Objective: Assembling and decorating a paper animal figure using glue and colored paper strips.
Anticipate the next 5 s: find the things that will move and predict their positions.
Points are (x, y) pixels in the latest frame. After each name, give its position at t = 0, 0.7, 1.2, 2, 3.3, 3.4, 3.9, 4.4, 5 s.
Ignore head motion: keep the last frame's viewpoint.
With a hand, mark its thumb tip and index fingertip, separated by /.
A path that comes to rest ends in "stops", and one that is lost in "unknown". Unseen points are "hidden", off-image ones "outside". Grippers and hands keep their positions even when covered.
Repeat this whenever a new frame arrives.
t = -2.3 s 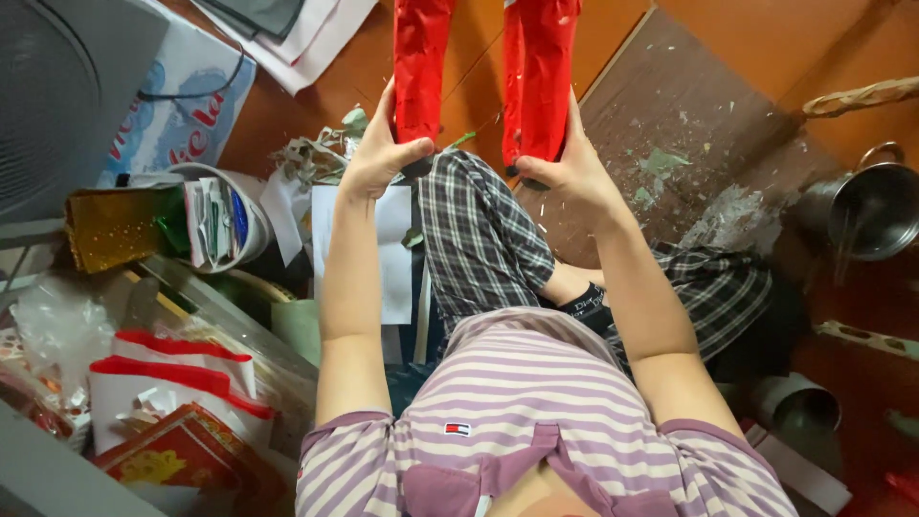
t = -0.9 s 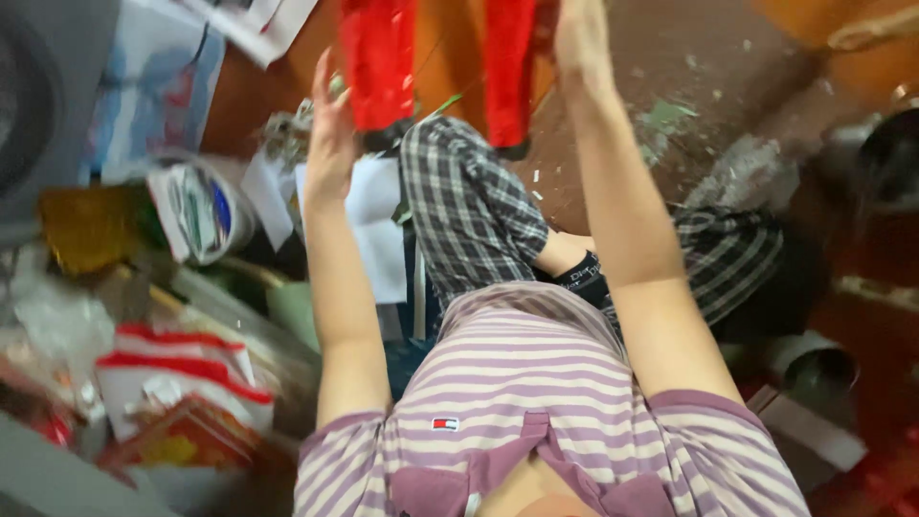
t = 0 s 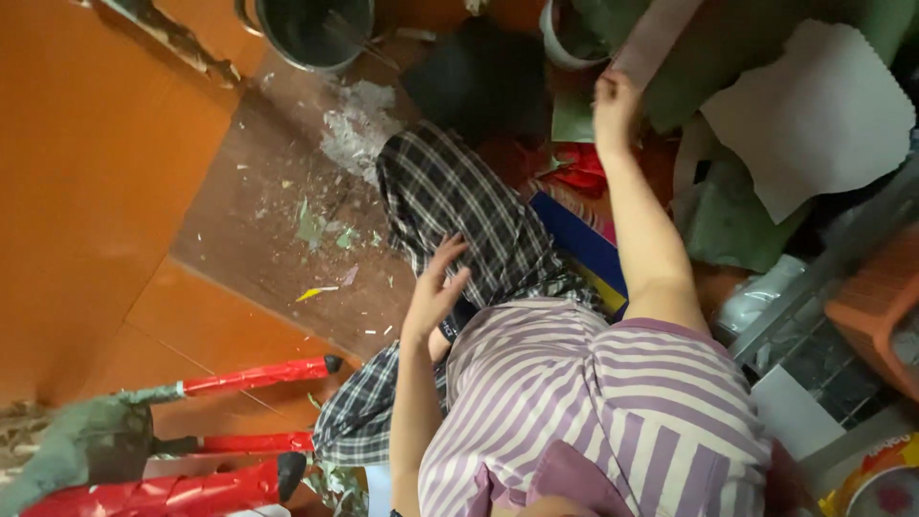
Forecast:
red and white paper strip: (655, 37) (680, 34) (679, 34) (680, 28) (369, 247) (374, 250) (365, 256) (365, 259) (310, 312)
left hand: (464, 273)/(462, 247) (463, 271)/(466, 247) (464, 269)/(468, 247) (461, 270)/(466, 248) (384, 256)/(379, 231) (395, 257)/(390, 233) (411, 262)/(417, 239) (387, 271)/(365, 255) (305, 314)/(285, 318)
right hand: (593, 80)/(597, 77) (644, 84)/(649, 60) (630, 94)/(644, 69) (649, 74)/(647, 60) (433, 319)/(402, 310) (409, 269)/(391, 262) (402, 244)/(384, 238) (394, 248)/(384, 244) (343, 320)/(319, 292)

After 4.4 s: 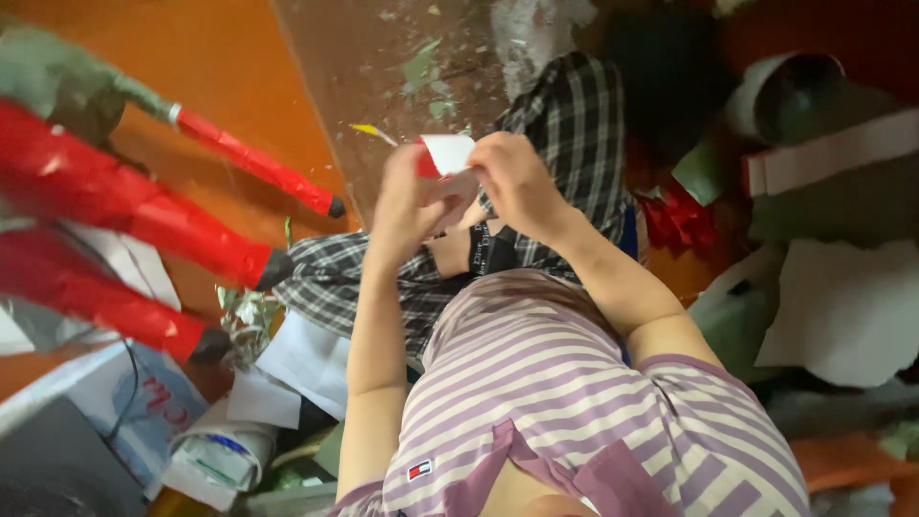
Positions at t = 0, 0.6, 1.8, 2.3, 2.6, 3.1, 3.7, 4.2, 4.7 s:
red and white paper strip: (448, 165) (355, 184) (389, 230) (415, 175) (420, 162) (420, 170) (455, 183) (450, 176) (393, 173)
red-handled scissors: hidden hidden (618, 156) (604, 158) (532, 220) (530, 218) (527, 205) (507, 101) (454, 274)
left hand: (447, 191)/(437, 162) (352, 182)/(328, 173) (355, 191)/(373, 167) (408, 161)/(387, 123) (415, 168)/(389, 121) (420, 182)/(400, 131) (446, 198)/(441, 150) (437, 187)/(417, 139) (385, 158)/(399, 137)
right hand: (473, 173)/(471, 163) (377, 211)/(370, 170) (619, 166)/(638, 140) (603, 221)/(577, 170) (545, 253)/(512, 232) (553, 247)/(512, 236) (547, 214)/(525, 233) (480, 157)/(483, 120) (475, 275)/(447, 260)

